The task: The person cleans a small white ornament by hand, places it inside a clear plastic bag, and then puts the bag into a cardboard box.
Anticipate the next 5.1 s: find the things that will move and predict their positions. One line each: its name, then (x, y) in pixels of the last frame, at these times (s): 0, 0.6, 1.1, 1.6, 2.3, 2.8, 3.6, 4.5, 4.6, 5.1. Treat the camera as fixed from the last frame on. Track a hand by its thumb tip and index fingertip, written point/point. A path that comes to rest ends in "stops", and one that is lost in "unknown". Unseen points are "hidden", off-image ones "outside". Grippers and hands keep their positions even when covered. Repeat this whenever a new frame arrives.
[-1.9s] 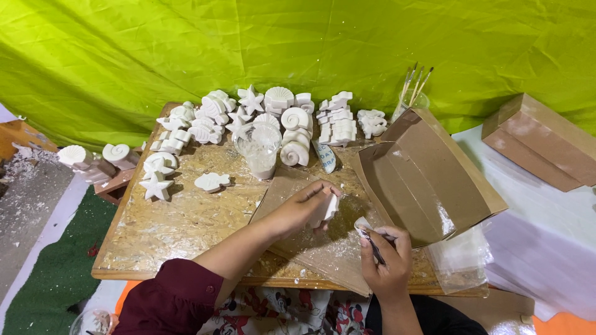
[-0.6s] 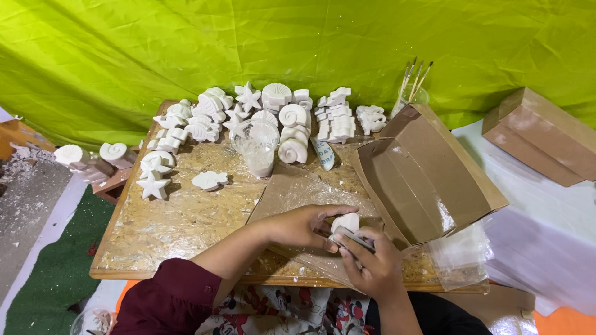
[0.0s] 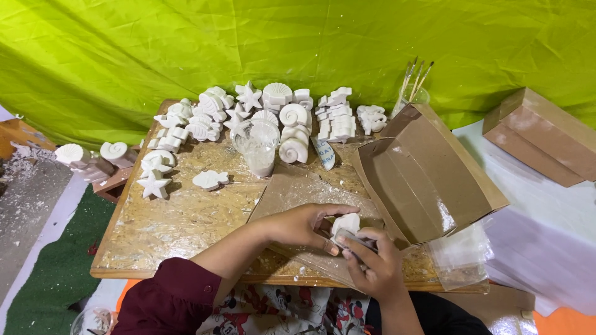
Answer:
white plaster fish ornament: (345, 227) (345, 231) (342, 231) (341, 235) (342, 240) (343, 244) (346, 231) (340, 205) (336, 197) (322, 200)
flat gray scraping tool: (355, 240) (364, 240) (365, 240) (366, 242) (366, 241) (371, 241) (371, 244) (348, 249) (348, 247) (359, 231)
left hand: (325, 253)/(359, 209) (335, 246)/(359, 212) (335, 248)/(356, 215) (331, 250)/(361, 216) (334, 251)/(358, 219) (336, 257)/(356, 224) (337, 248)/(362, 214) (336, 220)/(347, 185) (335, 207)/(343, 173) (323, 182)/(337, 183)
right hand: (349, 251)/(344, 238) (359, 240)/(359, 224) (359, 241)/(359, 226) (360, 241)/(361, 225) (361, 240)/(362, 227) (364, 239)/(367, 227) (363, 243)/(366, 229) (340, 259)/(335, 247) (340, 257)/(338, 245) (354, 235)/(356, 221)

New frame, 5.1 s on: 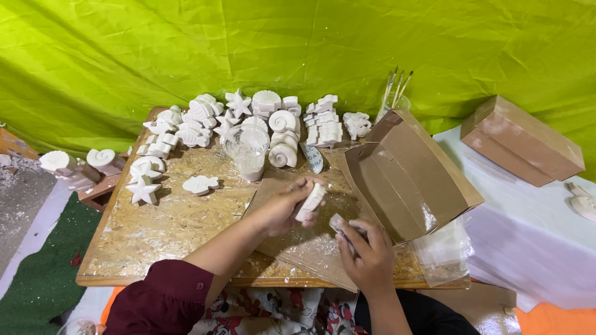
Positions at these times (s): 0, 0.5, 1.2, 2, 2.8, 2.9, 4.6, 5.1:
white plaster fish ornament: (311, 202) (299, 195) (302, 201) (308, 195) (307, 195) (307, 194) (302, 190) (303, 196)
open brown cardboard box: (409, 177) (409, 177) (409, 177) (419, 167) (395, 167) stops
clear plastic bag: hidden hidden hidden hidden hidden hidden (471, 241) (396, 238)
left hand: (311, 184)/(325, 185) (304, 175)/(313, 205) (313, 189)/(320, 196) (310, 186)/(322, 177) (309, 187)/(322, 179) (309, 187)/(321, 179) (316, 198)/(317, 189) (320, 216)/(320, 198)
right hand: (342, 236)/(343, 222) (345, 236)/(341, 224) (352, 245)/(348, 236) (441, 227)/(459, 212) (411, 231)/(418, 220) (412, 229)/(419, 216) (498, 277)/(532, 285) (439, 271)/(469, 271)

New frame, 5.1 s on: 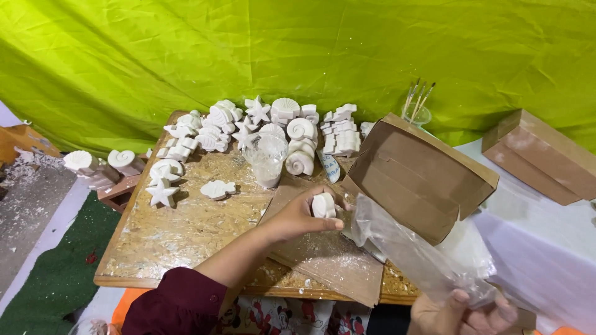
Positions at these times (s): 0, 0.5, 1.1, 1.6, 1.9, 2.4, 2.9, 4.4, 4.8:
white plaster fish ornament: (323, 206) (322, 202) (324, 208) (325, 214) (335, 236) (298, 178) (322, 202) (309, 186) (326, 215)
clear plastic bag: (417, 253) (397, 242) (398, 237) (375, 234) (355, 234) (409, 237) (395, 232) (361, 215) (368, 240)
left hand: (340, 227)/(340, 208) (338, 222)/(333, 204) (331, 235)/(338, 210) (341, 229)/(342, 216) (349, 240)/(350, 233) (317, 187)/(314, 174) (336, 220)/(336, 205) (328, 198)/(317, 176) (340, 236)/(335, 221)
right hand: (465, 290)/(497, 293) (434, 275)/(465, 283) (456, 250)/(441, 251) (399, 255)/(401, 251) (376, 271)/(379, 259) (467, 255)/(472, 263) (441, 247)/(440, 252) (375, 250)/(376, 249) (357, 251)/(369, 239)

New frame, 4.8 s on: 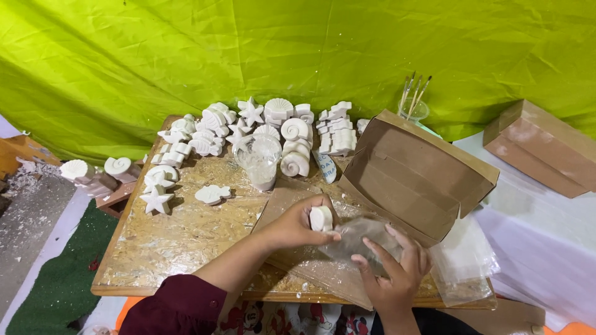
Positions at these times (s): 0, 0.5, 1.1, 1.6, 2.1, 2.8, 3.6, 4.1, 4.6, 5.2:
white plaster fish ornament: (320, 219) (312, 200) (305, 197) (300, 193) (309, 194) (311, 190) (301, 184) (367, 151) (356, 152) (335, 169)
clear plastic bag: (363, 244) (360, 224) (348, 226) (354, 232) (362, 217) (331, 204) (313, 188) (319, 202) (324, 213) (326, 221)
left hand: (334, 240)/(330, 225) (328, 218)/(321, 199) (322, 216)/(314, 200) (315, 186)/(317, 182) (311, 189)/(321, 179) (319, 195)/(321, 184) (313, 188)/(316, 180) (316, 189)/(305, 154) (317, 188)/(315, 186) (318, 190)/(318, 187)
right hand: (352, 255)/(365, 242) (386, 270)/(385, 269) (352, 258)/(378, 219) (387, 250)/(390, 237) (377, 256)/(380, 244) (371, 243)/(370, 237) (313, 203)/(312, 181) (366, 162)/(385, 139) (351, 164)/(366, 141) (331, 177)/(339, 150)

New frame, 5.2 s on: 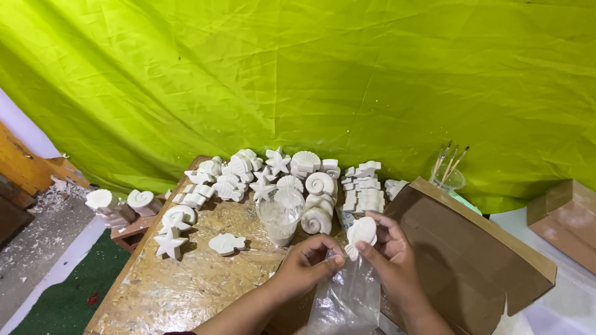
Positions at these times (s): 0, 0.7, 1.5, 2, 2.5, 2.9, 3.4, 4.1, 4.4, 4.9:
white plaster fish ornament: (360, 236) (354, 260) (367, 247) (357, 255) (354, 261) (353, 261) (351, 261) (340, 263) (338, 259) (344, 258)
clear plastic bag: (346, 298) (331, 299) (361, 295) (351, 301) (337, 304) (349, 303) (351, 305) (331, 303) (328, 301) (333, 298)
left hand: (342, 261)/(342, 257) (337, 252)/(332, 247) (337, 256)/(339, 253) (337, 254)/(335, 252) (336, 250)/(332, 252) (340, 253)/(337, 251) (336, 249)/(337, 253) (326, 239)/(334, 241) (318, 234)/(320, 243) (327, 244)/(328, 232)
right hand: (355, 246)/(366, 215) (354, 255)/(354, 235) (374, 238)/(370, 228) (363, 247)/(354, 237) (357, 251)/(346, 246) (357, 247)/(344, 249) (355, 250)/(347, 245) (347, 260)/(338, 251) (350, 254)/(351, 252) (362, 248)/(363, 244)

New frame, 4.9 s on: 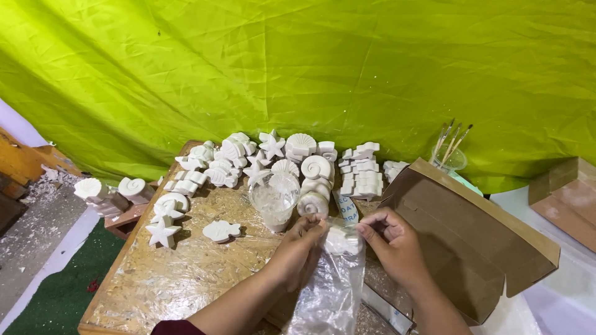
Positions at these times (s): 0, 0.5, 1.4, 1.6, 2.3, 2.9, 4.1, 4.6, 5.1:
white plaster fish ornament: (341, 242) (332, 238) (328, 275) (327, 283) (348, 230) (350, 230) (342, 217) (340, 214) (342, 221)
clear plastic bag: (330, 282) (330, 275) (328, 261) (336, 262) (386, 223) (389, 228) (372, 226) (370, 225) (366, 224)
left hand: (323, 228)/(325, 216) (320, 222)/(324, 223) (316, 224)/(319, 225) (320, 228)/(326, 217) (340, 255)/(332, 207) (339, 257)/(342, 218) (327, 231)/(335, 224) (331, 235)/(331, 216) (327, 227)/(336, 225)
right hand: (360, 231)/(360, 227) (345, 240)/(348, 216) (310, 298)/(323, 295) (317, 289)/(323, 240) (359, 232)/(370, 211) (376, 227)/(387, 203) (364, 227)/(372, 212) (364, 225)/(369, 216) (366, 226)/(370, 217)

